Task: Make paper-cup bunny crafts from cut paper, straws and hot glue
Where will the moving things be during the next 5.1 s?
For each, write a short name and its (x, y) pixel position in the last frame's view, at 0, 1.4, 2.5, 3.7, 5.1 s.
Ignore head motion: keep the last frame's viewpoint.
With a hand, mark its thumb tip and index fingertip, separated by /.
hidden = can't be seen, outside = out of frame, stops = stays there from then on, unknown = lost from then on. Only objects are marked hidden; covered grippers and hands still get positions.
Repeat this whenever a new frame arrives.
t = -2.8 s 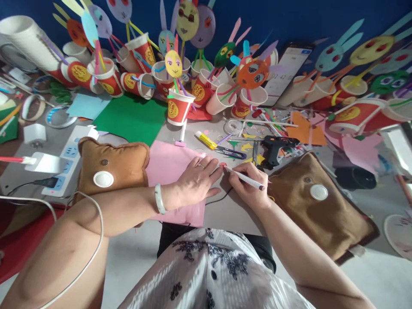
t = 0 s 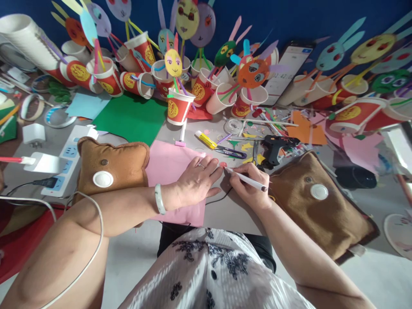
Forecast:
white marker pen: (248, 180) (244, 166) (217, 148) (228, 160) (238, 180)
small red paper circle: (223, 165) (222, 167) hidden (204, 161) (204, 161)
left hand: (217, 186)/(223, 166) (217, 189)/(219, 171) (220, 191)/(215, 180) (220, 196)/(227, 179) (219, 198)/(219, 184)
right hand: (233, 172)/(235, 175) (226, 168)/(230, 164) (204, 150)/(203, 147) (216, 161)/(213, 160) (235, 179)/(226, 183)

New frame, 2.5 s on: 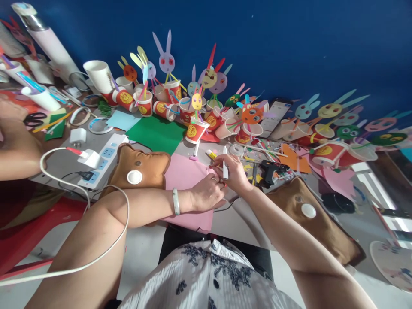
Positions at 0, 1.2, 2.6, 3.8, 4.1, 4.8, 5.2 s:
white marker pen: (225, 165) (234, 175) (242, 194) (251, 192) (250, 193) stops
left hand: (226, 202)/(222, 192) (226, 206)/(232, 192) (225, 208)/(225, 196) stops
right hand: (215, 165)/(214, 163) (224, 175)/(222, 173) (239, 192)/(232, 195) (239, 186)/(239, 186) (238, 188)/(239, 189) (235, 188)/(235, 188) (235, 188)/(235, 188)

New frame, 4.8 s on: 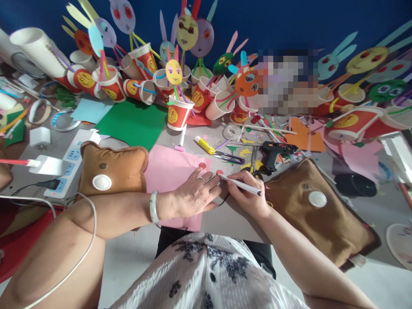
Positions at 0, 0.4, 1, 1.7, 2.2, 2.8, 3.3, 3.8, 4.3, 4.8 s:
right hand: (228, 180)/(228, 180) (227, 180)/(228, 180) (228, 179)/(229, 179) (231, 179)/(233, 182) (233, 179)/(235, 181) (231, 179)/(233, 181) (231, 178)/(233, 180) (232, 178)/(234, 181) stops

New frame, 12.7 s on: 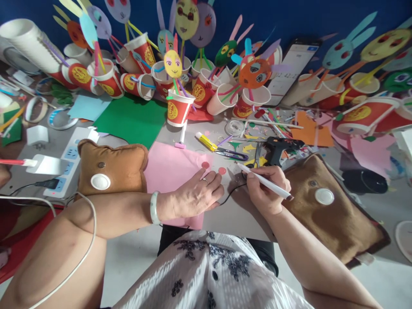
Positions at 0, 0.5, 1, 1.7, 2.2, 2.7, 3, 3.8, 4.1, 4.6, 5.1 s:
white marker pen: (266, 182) (266, 181) (264, 181) (262, 180) (262, 180) (261, 180) (260, 180) (258, 180) (258, 180) (261, 180) (248, 175)
left hand: (217, 200)/(219, 185) (217, 200)/(219, 185) (217, 200)/(219, 185) (218, 198)/(219, 185) (216, 196)/(214, 176) (216, 197)/(216, 181) (217, 195)/(213, 183) (210, 192)/(208, 185) stops
right hand: (249, 171)/(251, 172) (248, 171)/(250, 171) (246, 171)/(249, 172) (247, 171)/(249, 172) (246, 171)/(249, 172) (246, 172)/(248, 172) (245, 172)/(247, 172) (242, 173)/(244, 173) (242, 173)/(245, 173) (246, 172)/(247, 171) (234, 170)/(232, 162)

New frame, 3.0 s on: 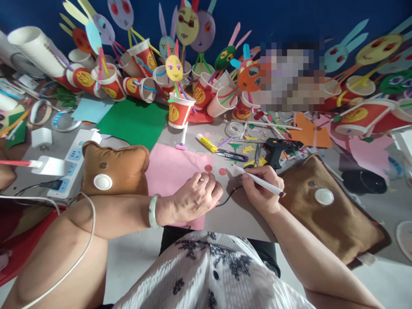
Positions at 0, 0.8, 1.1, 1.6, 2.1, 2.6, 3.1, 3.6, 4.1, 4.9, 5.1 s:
white marker pen: (260, 180) (258, 180) (258, 180) (261, 181) (248, 175) (223, 175) (236, 172) (260, 177) (237, 181) (255, 178) (243, 180)
left hand: (218, 195)/(214, 184) (211, 193)/(209, 186) (211, 193)/(209, 186) (209, 191)/(206, 187) (209, 190)/(206, 186) (208, 188)/(211, 180) (208, 189)/(208, 183) (205, 188)/(205, 187) (207, 186)/(206, 180) (208, 189)/(204, 180) (209, 188)/(202, 180)
right hand: (245, 173)/(247, 173) (243, 174)/(245, 174) (242, 173)/(245, 174) (246, 173)/(247, 171) (235, 171)/(232, 163) (220, 178)/(206, 165) (227, 174)/(220, 162) (249, 171)/(243, 160) (226, 177)/(225, 176) (240, 172)/(242, 169) (231, 176)/(232, 174)

